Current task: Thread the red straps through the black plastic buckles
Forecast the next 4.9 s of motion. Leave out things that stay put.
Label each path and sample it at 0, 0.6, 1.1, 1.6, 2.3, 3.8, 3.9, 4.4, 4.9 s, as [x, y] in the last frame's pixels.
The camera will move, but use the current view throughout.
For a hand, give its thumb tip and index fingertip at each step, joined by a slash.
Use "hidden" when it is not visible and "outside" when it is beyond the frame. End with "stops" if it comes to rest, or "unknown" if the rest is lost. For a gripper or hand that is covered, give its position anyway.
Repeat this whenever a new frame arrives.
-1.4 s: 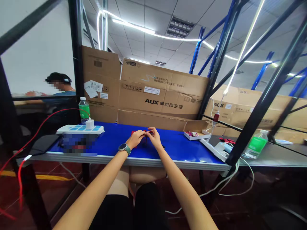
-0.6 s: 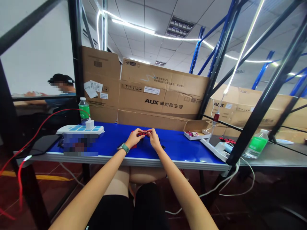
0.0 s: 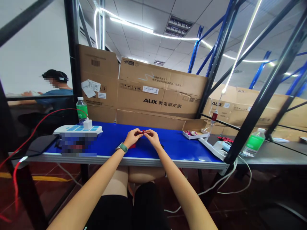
red strap: [133, 146] [133, 146] [133, 146] [133, 146] [133, 146] [133, 146] [133, 146] [136, 143] [145, 148]
left hand: [143, 135]/[142, 134] [143, 135]/[143, 134] [142, 132]/[144, 134] [142, 135]/[143, 136] [143, 133]/[142, 132] [135, 138]/[136, 137] [135, 138]/[136, 138] [136, 137]/[136, 139] [144, 142]/[143, 144]
right hand: [145, 134]/[144, 133] [144, 135]/[144, 135] [145, 133]/[147, 133] [143, 134]/[145, 134] [147, 131]/[147, 133] [144, 140]/[146, 140] [145, 140]/[145, 140] [145, 138]/[143, 137] [155, 139]/[156, 138]

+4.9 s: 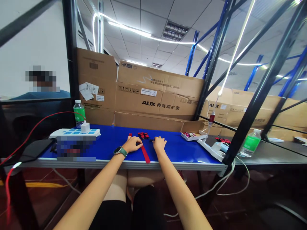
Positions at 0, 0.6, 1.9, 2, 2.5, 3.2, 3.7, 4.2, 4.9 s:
red strap: [143, 151] [148, 152] [143, 134] [143, 134] [136, 133] [141, 133] [140, 135] stops
black plastic buckle: [153, 141] [150, 136] [147, 135] [146, 134] [143, 136] [148, 134] [145, 136] [143, 136] [141, 136]
left hand: [142, 145]/[142, 146] [145, 148]/[144, 145] [137, 138]/[140, 137] [140, 141]/[142, 139] [139, 134]/[138, 139] [138, 134]/[138, 135] [137, 135]/[137, 134] [137, 136]/[136, 135] [139, 138]/[139, 137]
right hand: [154, 141]/[155, 141] [150, 136]/[150, 135] [148, 136]/[144, 134] [149, 134]/[146, 132] [142, 138]/[142, 139] [150, 134]/[149, 135] [146, 136]/[145, 136] [144, 137]/[143, 140] [143, 140]/[142, 142]

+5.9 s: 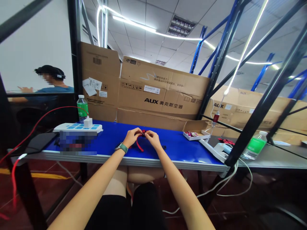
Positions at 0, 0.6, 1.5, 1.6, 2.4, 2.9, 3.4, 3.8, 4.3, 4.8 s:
red strap: [141, 139] [140, 140] [142, 142] [143, 143] [147, 141] [149, 139] [145, 141] [144, 143] [142, 142] [141, 141]
black plastic buckle: [164, 148] [164, 148] [164, 148] [164, 148] [164, 148] [164, 148] [160, 145] [161, 140] [152, 131] [150, 131]
left hand: [141, 134]/[142, 134] [142, 134]/[143, 133] [142, 135]/[143, 135] [143, 136]/[143, 135] [140, 134]/[140, 134] [133, 133]/[135, 132] [142, 140]/[142, 142] [145, 142]/[144, 142] [147, 145]/[147, 143] [145, 143]/[146, 142]
right hand: [146, 134]/[144, 135] [144, 135]/[143, 135] [144, 135]/[144, 137] [144, 135]/[144, 135] [143, 137]/[143, 133] [154, 137]/[149, 135] [159, 147]/[161, 143] [160, 141]/[161, 138] [153, 128]/[154, 128] [153, 128]/[153, 128]

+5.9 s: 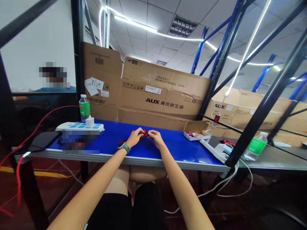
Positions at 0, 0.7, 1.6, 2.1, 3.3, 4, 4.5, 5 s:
red strap: [144, 134] [144, 134] [146, 136] [148, 140] [144, 134] stops
black plastic buckle: [148, 134] [146, 135] [147, 135] [143, 139] [144, 133] stops
left hand: [143, 134]/[144, 134] [143, 136]/[145, 134] [147, 141]/[146, 136] [145, 143]/[145, 138] [142, 134]/[143, 134] stops
right hand: [148, 133]/[148, 133] [147, 135]/[147, 136] [150, 134]/[151, 134] [159, 133]/[160, 131] [146, 135]/[144, 135] [146, 137]/[145, 139] [146, 134]/[145, 133] [150, 130]/[149, 131]

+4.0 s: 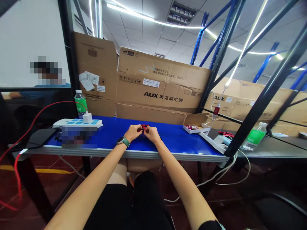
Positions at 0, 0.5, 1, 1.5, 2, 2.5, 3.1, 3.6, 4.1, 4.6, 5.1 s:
left hand: [142, 131]/[143, 131] [141, 128]/[144, 128] [142, 130]/[145, 130] [146, 131]/[144, 127] [142, 126]/[141, 125] [143, 128]/[143, 127] [143, 127]/[144, 126] [143, 129]/[144, 129] [141, 128]/[143, 129] [143, 128]/[142, 126] [138, 126]/[140, 126]
right hand: [145, 131]/[144, 133] [145, 128]/[144, 127] [149, 124]/[148, 125] [146, 125]/[147, 123] [145, 126]/[143, 125] [145, 126]/[144, 127] [145, 127]/[145, 127] [146, 126]/[147, 128] [144, 127]/[145, 126] [148, 124]/[148, 124] [143, 128]/[142, 128]

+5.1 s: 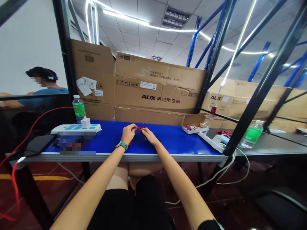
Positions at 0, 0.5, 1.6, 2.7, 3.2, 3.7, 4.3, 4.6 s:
red strap: [130, 130] [130, 130] [130, 130] [130, 131] [138, 128] stops
black plastic buckle: hidden hidden hidden [148, 130] [147, 128] [142, 128] [138, 128] [137, 128]
left hand: [136, 129]/[138, 129] [136, 129]/[138, 129] [131, 135]/[132, 134] [131, 136]/[126, 133] [136, 127]/[138, 126] [141, 130]/[140, 131] [136, 130]/[137, 130] [136, 129]/[137, 133]
right hand: [141, 131]/[141, 131] [140, 131]/[141, 132] [138, 137]/[139, 133] [152, 135]/[149, 133] [148, 128]/[146, 127] [144, 134]/[141, 129] [145, 134]/[140, 131] [146, 130]/[144, 130]

